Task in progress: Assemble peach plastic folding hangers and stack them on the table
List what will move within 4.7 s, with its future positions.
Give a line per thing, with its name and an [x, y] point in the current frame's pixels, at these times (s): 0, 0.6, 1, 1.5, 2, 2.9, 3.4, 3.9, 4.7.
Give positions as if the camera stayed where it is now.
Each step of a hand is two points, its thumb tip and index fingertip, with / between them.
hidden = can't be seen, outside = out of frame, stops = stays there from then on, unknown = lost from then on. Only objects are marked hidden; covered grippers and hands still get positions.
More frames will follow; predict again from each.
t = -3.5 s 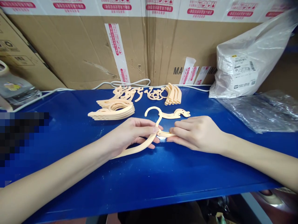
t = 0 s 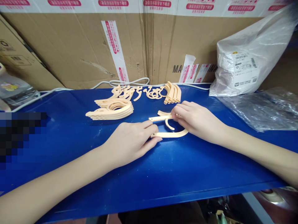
peach folding hanger body with hook: [176, 129] [173, 129] [165, 128] [169, 123] [177, 116] [181, 111] [194, 110] [197, 109] [201, 102]
small peach hanger end clip: [182, 112] [182, 112] [182, 112] [182, 112] [182, 112] [182, 112] [182, 112] [183, 111] [159, 116]
small peach hanger end clip: [163, 113] [163, 113] [163, 113] [163, 113] [163, 113] [163, 113] [163, 113] [174, 114] [167, 109]
left hand: [159, 138]/[153, 139] [159, 136]/[156, 136] [158, 134]/[156, 133] [153, 122]/[154, 123] [155, 119]/[160, 117] [154, 120]/[158, 106] [156, 113]/[156, 102] [179, 111]/[177, 107] [160, 117]/[158, 118]
right hand: [176, 116]/[176, 121] [175, 118]/[175, 122] [170, 135]/[172, 132] [172, 133]/[174, 135] [172, 136]/[170, 136] [170, 135]/[165, 132] [177, 135]/[174, 132] [178, 135]/[173, 131] [182, 120]/[178, 116]

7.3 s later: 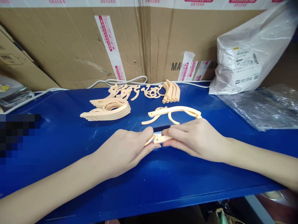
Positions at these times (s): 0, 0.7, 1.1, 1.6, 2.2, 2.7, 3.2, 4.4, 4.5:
peach folding hanger body with hook: [182, 111] [180, 114] [180, 114] [180, 114] [179, 111] [182, 128] [180, 136] [187, 133] [186, 133]
small peach hanger end clip: [150, 139] [150, 143] [149, 143] [149, 145] hidden hidden [106, 133] [161, 121] [163, 121]
left hand: [156, 142]/[145, 146] [154, 140]/[143, 143] [155, 140]/[143, 146] [154, 141]/[143, 147] [156, 144]/[149, 148] [155, 142]/[143, 151] [140, 156]/[140, 162] [142, 140]/[156, 143] [147, 145]/[157, 146]
right hand: [166, 143]/[168, 140] [164, 142]/[164, 140] [165, 142]/[164, 139] [163, 143]/[165, 141] [162, 145]/[163, 138] [175, 110]/[170, 112] [177, 115]/[167, 116] [178, 111]/[174, 108] [179, 110]/[176, 106]

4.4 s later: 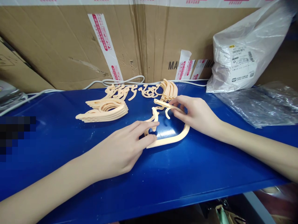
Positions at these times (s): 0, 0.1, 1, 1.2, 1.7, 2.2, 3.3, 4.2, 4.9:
peach folding hanger body with hook: [183, 133] [182, 133] [180, 133] [180, 134] [180, 134] [178, 135] [167, 142] [144, 139] [139, 138]
small peach hanger end clip: [155, 121] [157, 122] [164, 132] [165, 134] [164, 139] [163, 135] [154, 138] hidden [133, 143]
small peach hanger end clip: [151, 117] [151, 117] [151, 117] [151, 117] [151, 117] [151, 117] [151, 117] [151, 117] [174, 123]
left hand: [137, 141]/[152, 144] [142, 146]/[153, 147] [151, 147]/[154, 144] [150, 146]/[154, 143] [148, 144]/[155, 142] [142, 134]/[152, 128] [154, 138]/[153, 119] [144, 132]/[149, 114] [140, 124]/[141, 124]
right hand: [174, 111]/[170, 107] [175, 110]/[172, 106] [174, 110]/[171, 108] [173, 112]/[170, 108] [173, 113]/[169, 109] [169, 119]/[164, 114] [162, 148]/[150, 120] [165, 122]/[160, 87] [164, 118]/[165, 109]

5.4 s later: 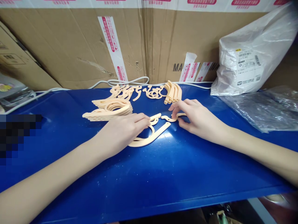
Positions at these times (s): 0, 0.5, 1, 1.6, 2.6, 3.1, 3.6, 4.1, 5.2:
peach folding hanger body with hook: [147, 138] [146, 141] [151, 142] [157, 132] [158, 128] [159, 130] [159, 132] [159, 132] [162, 133]
small peach hanger end clip: [172, 118] [170, 118] [172, 118] [174, 115] [175, 121] [175, 124] [174, 127] [174, 128] [176, 132]
left hand: [145, 125]/[149, 127] [140, 123]/[145, 125] [151, 129]/[152, 126] [157, 136]/[151, 141] [158, 132]/[156, 136] [156, 135]/[158, 134] [157, 137]/[162, 130] [156, 137]/[162, 130] [158, 139]/[158, 142]
right hand: [181, 118]/[172, 116] [170, 130]/[167, 132] [171, 121]/[173, 121] [177, 116]/[172, 120] [168, 128]/[174, 133] [168, 129]/[178, 132] [170, 131]/[177, 131] [171, 131]/[178, 129] [171, 134]/[180, 132]

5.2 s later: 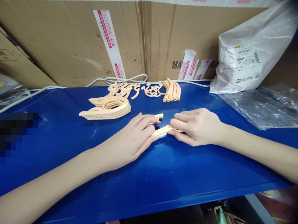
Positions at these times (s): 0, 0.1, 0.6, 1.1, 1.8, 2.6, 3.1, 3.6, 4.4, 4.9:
peach folding hanger body with hook: [159, 131] [159, 131] [151, 140] [144, 148] [141, 152] [143, 153] [148, 141] [148, 137] [151, 137] [162, 139]
small peach hanger end clip: [175, 129] [175, 130] [178, 137] [172, 125] [158, 144] [160, 156] [157, 145] [155, 134] [159, 133] [168, 133]
left hand: [155, 137]/[156, 140] [155, 137]/[154, 141] [151, 127]/[151, 132] [143, 123]/[149, 122] [144, 124]/[148, 115] [148, 128]/[154, 121] [149, 135]/[154, 123] [151, 136]/[155, 123] [148, 137]/[159, 125] [148, 131]/[159, 125]
right hand: [169, 132]/[178, 130] [169, 133]/[179, 131] [172, 143]/[179, 140] [176, 152]/[173, 154] [169, 184]/[170, 163] [175, 172]/[165, 171] [165, 150]/[161, 142] [165, 142]/[159, 141] [165, 141]/[162, 139] [173, 120]/[170, 121]

